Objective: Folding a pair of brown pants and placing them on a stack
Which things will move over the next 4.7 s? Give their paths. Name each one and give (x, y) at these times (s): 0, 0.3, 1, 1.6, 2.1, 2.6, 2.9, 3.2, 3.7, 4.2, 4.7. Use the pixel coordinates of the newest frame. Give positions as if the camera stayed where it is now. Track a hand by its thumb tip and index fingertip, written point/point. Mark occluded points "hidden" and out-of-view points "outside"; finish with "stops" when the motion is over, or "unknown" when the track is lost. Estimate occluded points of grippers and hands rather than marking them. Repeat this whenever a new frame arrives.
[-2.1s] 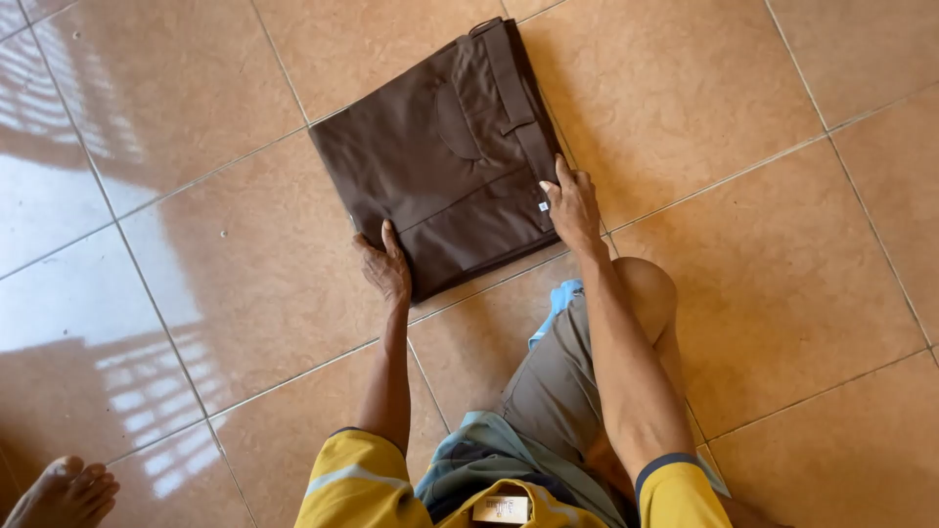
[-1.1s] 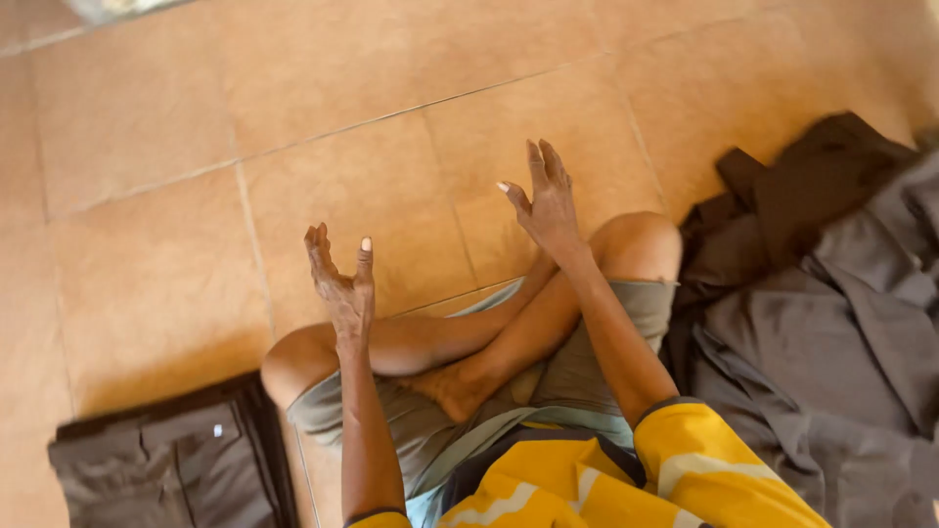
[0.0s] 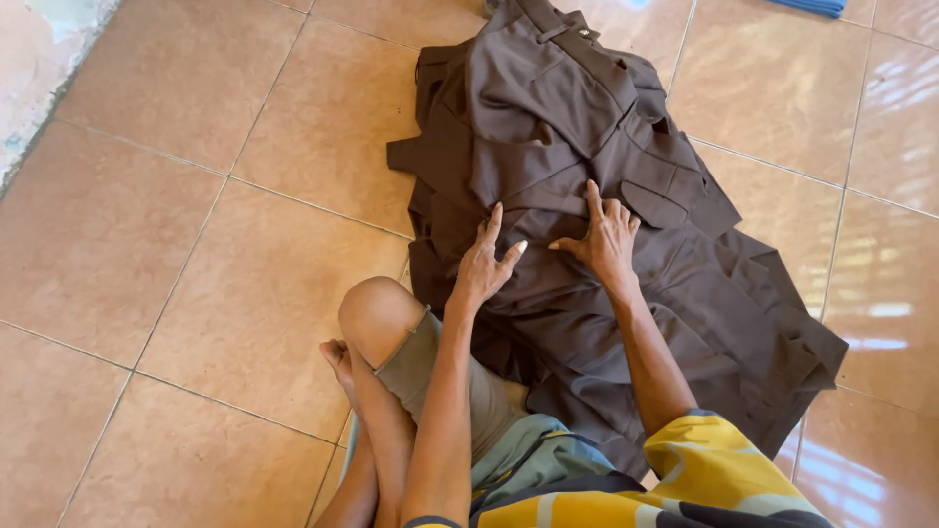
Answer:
brown pants: (565, 139) (560, 150) (520, 191) (298, 255) (121, 460) (214, 432) (199, 477) outside outside outside outside
left hand: (521, 244)/(497, 206) (514, 230)/(495, 217) (503, 290)/(494, 261) (317, 306)/(319, 315) outside (226, 525)/outside (277, 489)/(260, 474) outside (218, 513)/outside (290, 500)/(236, 506) outside
right hand: (553, 251)/(591, 183) (556, 248)/(573, 235) (524, 299)/(550, 235) (326, 256)/(326, 223) (210, 468)/(110, 484) (308, 373)/(267, 313) (289, 367)/(270, 353) (267, 453)/(256, 433) outside (256, 423)/(198, 409) (288, 432)/(276, 393)

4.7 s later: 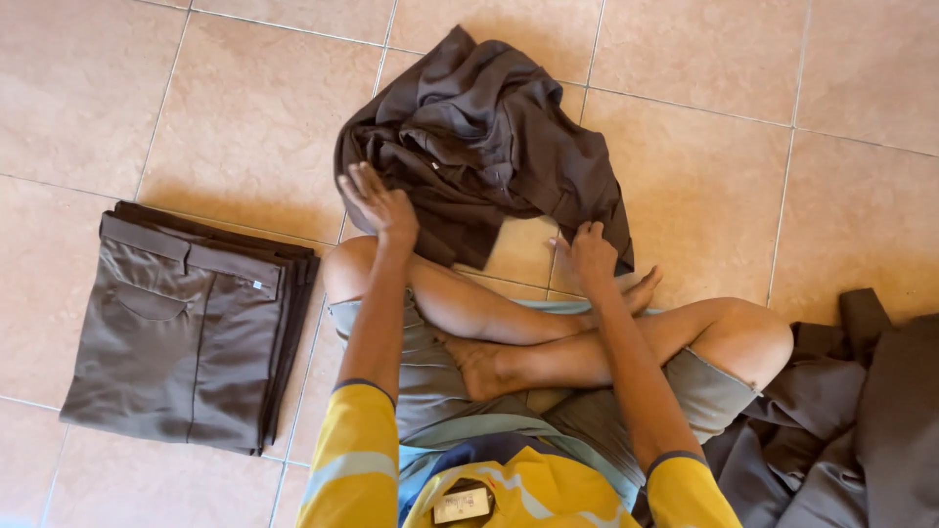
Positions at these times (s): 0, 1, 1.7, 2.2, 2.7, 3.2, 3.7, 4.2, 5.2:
brown pants: (477, 147) (479, 167) (493, 175) (534, 181) (525, 175) (534, 169) (539, 172) (515, 183) (496, 189)
left hand: (393, 197)/(378, 184) (461, 207)/(446, 175) (488, 182)/(471, 190) (623, 120)/(596, 143) (547, 224)/(518, 187) (537, 236)/(511, 197) (614, 256)/(627, 211) (417, 192)/(410, 192) (407, 192)/(391, 198)
right hand: (553, 243)/(587, 225) (556, 272)/(548, 252) (608, 229)/(635, 190) (621, 231)/(605, 211) (658, 200)/(644, 201) (639, 228)/(657, 222) (622, 250)/(619, 234) (633, 249)/(631, 241) (603, 271)/(600, 261)

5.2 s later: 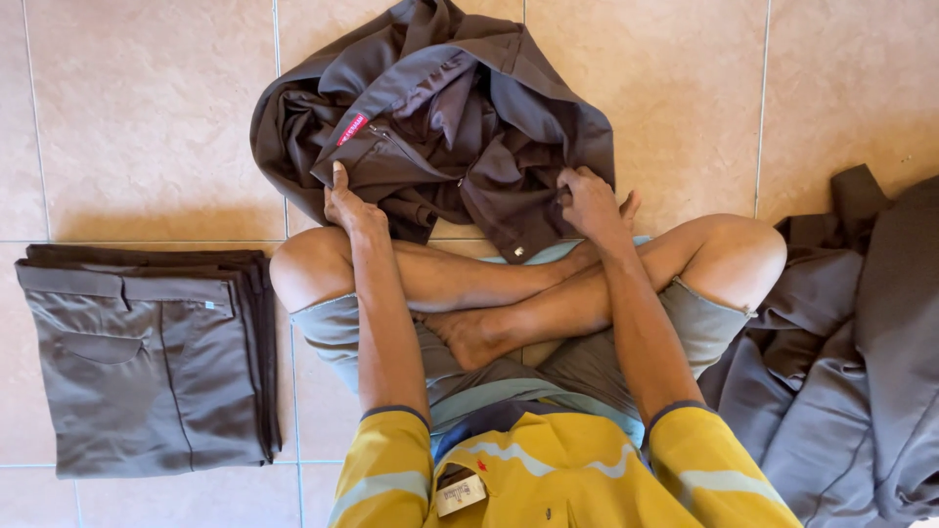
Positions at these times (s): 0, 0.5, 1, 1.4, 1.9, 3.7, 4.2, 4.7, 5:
brown pants: (433, 132) (429, 129) (421, 118) (436, 105) (444, 108) (447, 106) (484, 92) (537, 100) (554, 90)
left hand: (335, 156)/(322, 166) (334, 156)/(320, 163) (329, 152)/(319, 156) (518, 118)/(518, 94) (529, 146)/(542, 135) (439, 80)/(417, 65) (374, 130)/(358, 135) (665, 140)/(638, 131) (538, 57)/outside
right hand: (567, 199)/(562, 188) (544, 232)/(531, 181) (541, 198)/(528, 185) (567, 168)/(566, 146) (564, 178)/(563, 157) (497, 182)/(498, 180) (545, 200)/(548, 182) (375, 198)/(380, 131) (443, 204)/(451, 164)

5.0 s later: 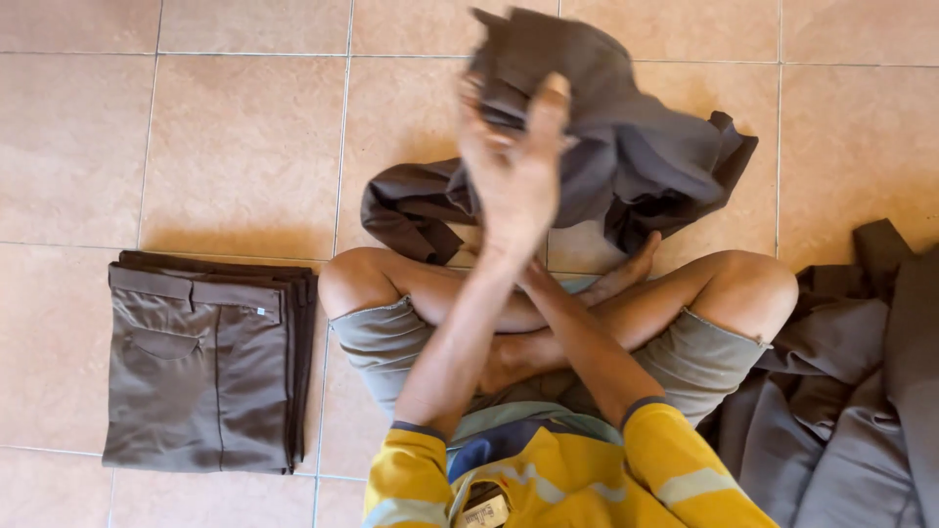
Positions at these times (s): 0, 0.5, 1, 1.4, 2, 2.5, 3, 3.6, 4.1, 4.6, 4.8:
brown pants: (572, 139) (556, 160) (557, 153) (562, 153) (563, 148) (565, 143) (558, 140) (551, 148) stops
left hand: (554, 95)/(510, 49) (376, 175)/(363, 178) (380, 184)/(366, 186) (385, 186)/(371, 191) (370, 185)/(360, 184) (366, 178)/(364, 177) (366, 180)/(361, 179) (359, 186)/(350, 191) (354, 186)/(344, 194) (358, 184)/(360, 191) (357, 184)/(359, 187)
right hand: (468, 241)/(478, 206) (594, 217)/(610, 203) (598, 202)/(608, 208) (650, 223)/(662, 220) (626, 187)/(618, 174) (624, 219)/(625, 203) (630, 178)/(641, 155) (651, 195)/(646, 192) (656, 226)/(652, 219) (653, 188)/(643, 168) (656, 191)/(647, 179)

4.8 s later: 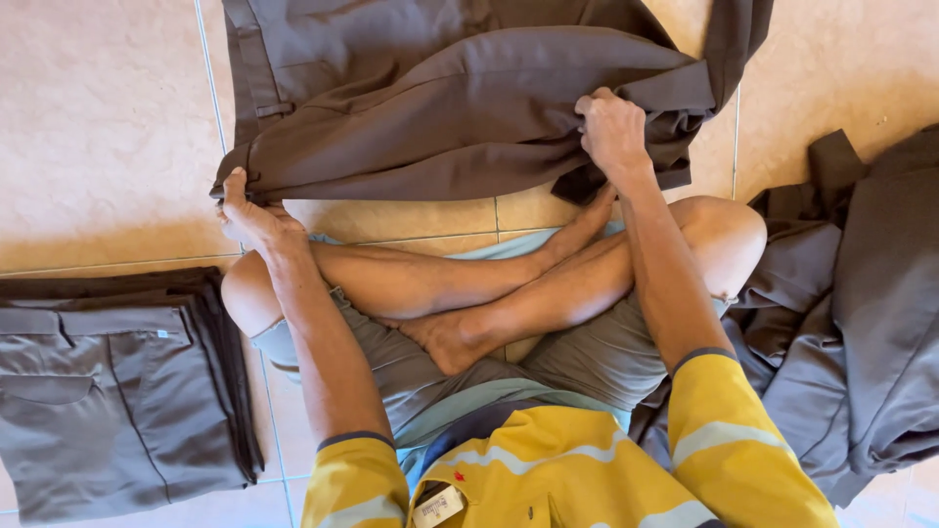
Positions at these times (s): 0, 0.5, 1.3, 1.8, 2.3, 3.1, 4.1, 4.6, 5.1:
brown pants: (469, 95) (477, 97) (471, 99) (440, 85) (438, 72) (353, 112) (408, 87) (414, 108) (383, 111)
left hand: (231, 175)/(236, 177) (234, 175)/(238, 176) (160, 30)/(145, 31) (251, 161)/(208, 165) (436, 112)/(450, 85) (221, 157)/(221, 135) (321, 191)/(322, 187) (373, 179)/(353, 148) (331, 185)/(300, 145)
right hand: (596, 125)/(585, 112) (603, 171)/(593, 141) (698, 90)/(701, 69) (536, 144)/(525, 139) (534, 131)/(529, 106) (501, 213)/(491, 178) (565, 160)/(565, 135) (557, 169)/(564, 141) (596, 152)/(623, 129)

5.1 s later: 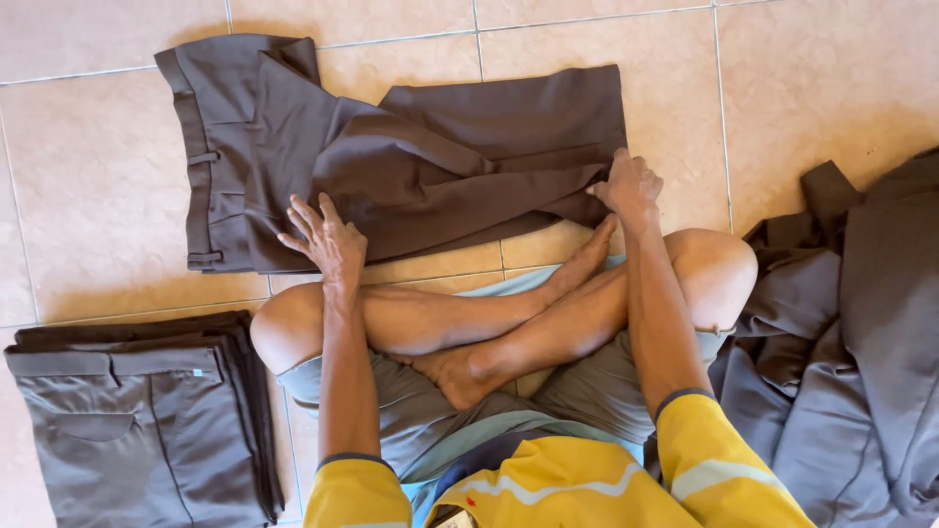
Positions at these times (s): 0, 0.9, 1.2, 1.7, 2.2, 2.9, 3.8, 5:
brown pants: (396, 161) (397, 167) (407, 165) (377, 160) (375, 168) (367, 169) (384, 164) (364, 125)
left hand: (349, 228)/(323, 194) (316, 200)/(253, 218) (438, 222)/(425, 179) (416, 243)/(387, 190) (324, 205)/(305, 204) (252, 229)/(254, 233) (512, 229)/(515, 227) (269, 122)/(246, 71)
right hand: (593, 190)/(617, 169) (541, 204)/(552, 169) (530, 212)/(545, 166) (541, 189)/(557, 148) (536, 188)/(563, 154) (532, 192)/(559, 157) (561, 171)/(570, 151) outside

